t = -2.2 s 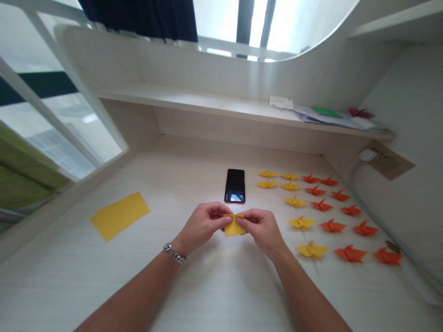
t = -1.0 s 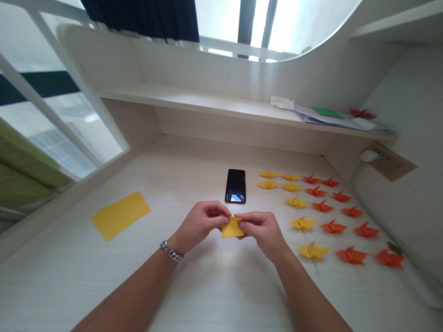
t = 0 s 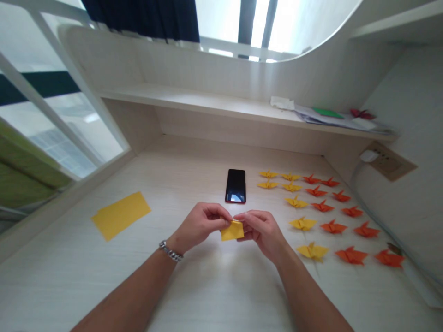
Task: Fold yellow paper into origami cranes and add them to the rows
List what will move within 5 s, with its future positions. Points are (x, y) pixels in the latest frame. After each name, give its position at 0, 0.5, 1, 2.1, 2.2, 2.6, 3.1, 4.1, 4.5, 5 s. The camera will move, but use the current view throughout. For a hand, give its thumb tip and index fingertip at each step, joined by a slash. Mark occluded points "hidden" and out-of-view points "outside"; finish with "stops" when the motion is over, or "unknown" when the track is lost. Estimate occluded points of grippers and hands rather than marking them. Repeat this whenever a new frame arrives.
left hand: (231, 223)/(233, 222) (231, 223)/(234, 221) (231, 215)/(235, 215) (233, 214)/(230, 205) (232, 212)/(230, 205) (229, 205)/(229, 203) (234, 214)/(231, 206) (234, 215)/(230, 204) (232, 209)/(231, 204) (233, 213)/(229, 205)
right hand: (243, 218)/(234, 219) (236, 224)/(233, 223) (237, 222)/(235, 221) (233, 222)/(232, 219) stops

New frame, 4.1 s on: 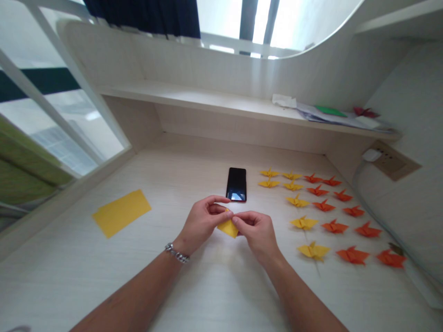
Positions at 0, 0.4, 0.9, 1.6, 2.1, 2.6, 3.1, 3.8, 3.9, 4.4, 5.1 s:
folded yellow origami paper: (228, 226) (228, 225) (227, 227) (227, 227) (225, 222) (224, 220) (227, 224) (231, 230) (232, 231) (220, 212) (233, 238)
left hand: (234, 213)/(231, 203) (232, 208)/(232, 202) (234, 212)/(229, 204) (234, 215)/(226, 205) (231, 210)/(222, 201) (229, 208)/(219, 199) (233, 212)/(225, 202) (237, 217)/(232, 209) (237, 217)/(231, 209) (223, 202)/(215, 195) (218, 224)/(221, 228)
right hand: (234, 218)/(231, 218) (233, 218)/(232, 217) (231, 219)/(233, 218) (231, 220)/(232, 227) (233, 219)/(232, 226) (234, 218)/(233, 225) (233, 218)/(233, 223) (236, 222)/(236, 225) (238, 223)/(238, 226) (242, 222)/(241, 224) (236, 230)/(236, 233)

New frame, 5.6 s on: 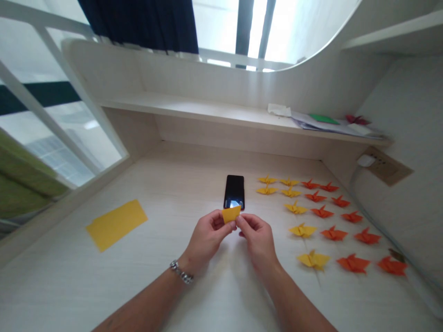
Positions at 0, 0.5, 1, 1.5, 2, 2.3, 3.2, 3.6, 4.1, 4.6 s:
folded yellow origami paper: (230, 215) (232, 227) (232, 233) stops
left hand: (238, 224)/(237, 220) (238, 228)/(235, 229) (238, 234)/(237, 231) (235, 231)/(236, 231) (235, 231)/(234, 234) (235, 231)/(233, 235) (233, 231)/(239, 228) (236, 226)/(238, 225) (236, 227)/(237, 225) (233, 223)/(236, 220)
right hand: (239, 218)/(236, 218) (237, 228)/(241, 225) (239, 232)/(241, 230) (240, 232)/(239, 226) (242, 230)/(241, 224) (243, 230)/(241, 225) (239, 226)/(238, 228) stops

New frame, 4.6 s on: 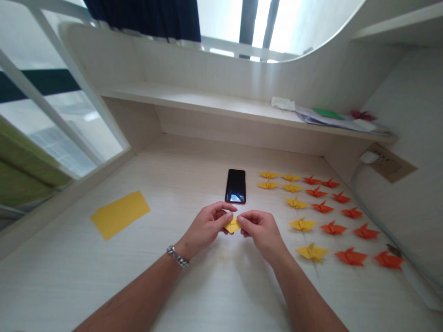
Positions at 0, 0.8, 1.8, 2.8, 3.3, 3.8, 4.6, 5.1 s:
left hand: (235, 215)/(238, 212) (234, 224)/(238, 221) (236, 215)/(235, 212) (236, 215)/(235, 215) (236, 217)/(237, 216) (235, 214)/(235, 209) (237, 220)/(235, 212) (233, 218)/(232, 211)
right hand: (238, 218)/(236, 221) (237, 221)/(236, 223) (241, 218)/(240, 212) (246, 217)/(243, 212) (238, 219)/(238, 219) stops

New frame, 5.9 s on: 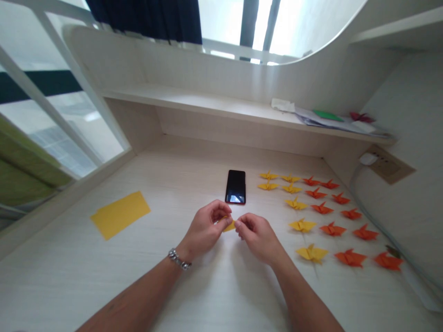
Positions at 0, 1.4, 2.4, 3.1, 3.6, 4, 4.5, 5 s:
folded yellow origami paper: (230, 225) (228, 220) (225, 215) (244, 227) (240, 223) (235, 213) stops
left hand: (235, 219)/(231, 214) (235, 217)/(229, 210) (228, 210)/(224, 206) (224, 229)/(225, 234) (238, 224)/(243, 218) (234, 212)/(234, 212) (234, 211)/(231, 211) (234, 213)/(230, 213)
right hand: (237, 224)/(236, 231) (240, 218)/(241, 226) (249, 219)/(246, 220) (252, 219)/(253, 224) (250, 211)/(246, 218) (233, 222)/(244, 204) (243, 210)/(243, 209) (236, 218)/(238, 208)

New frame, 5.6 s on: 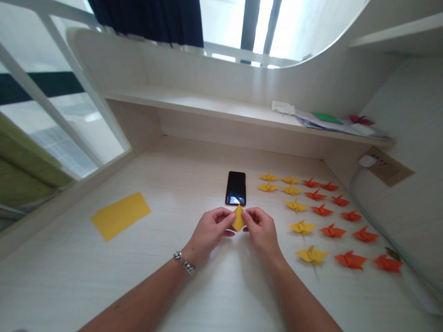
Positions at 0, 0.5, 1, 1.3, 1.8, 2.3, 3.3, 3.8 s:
left hand: (238, 216)/(239, 218) (239, 212)/(238, 214) (236, 210)/(233, 210) (235, 210)/(233, 209) (236, 211)/(234, 211) (232, 209)/(234, 209) (233, 210)/(235, 209) (233, 218)/(233, 213)
right hand: (243, 213)/(242, 215) (244, 211)/(242, 214) (244, 210)/(239, 208) (244, 211)/(239, 207) (244, 210)/(241, 210) (243, 211)/(239, 209) (240, 217)/(236, 215) (241, 222)/(230, 215)

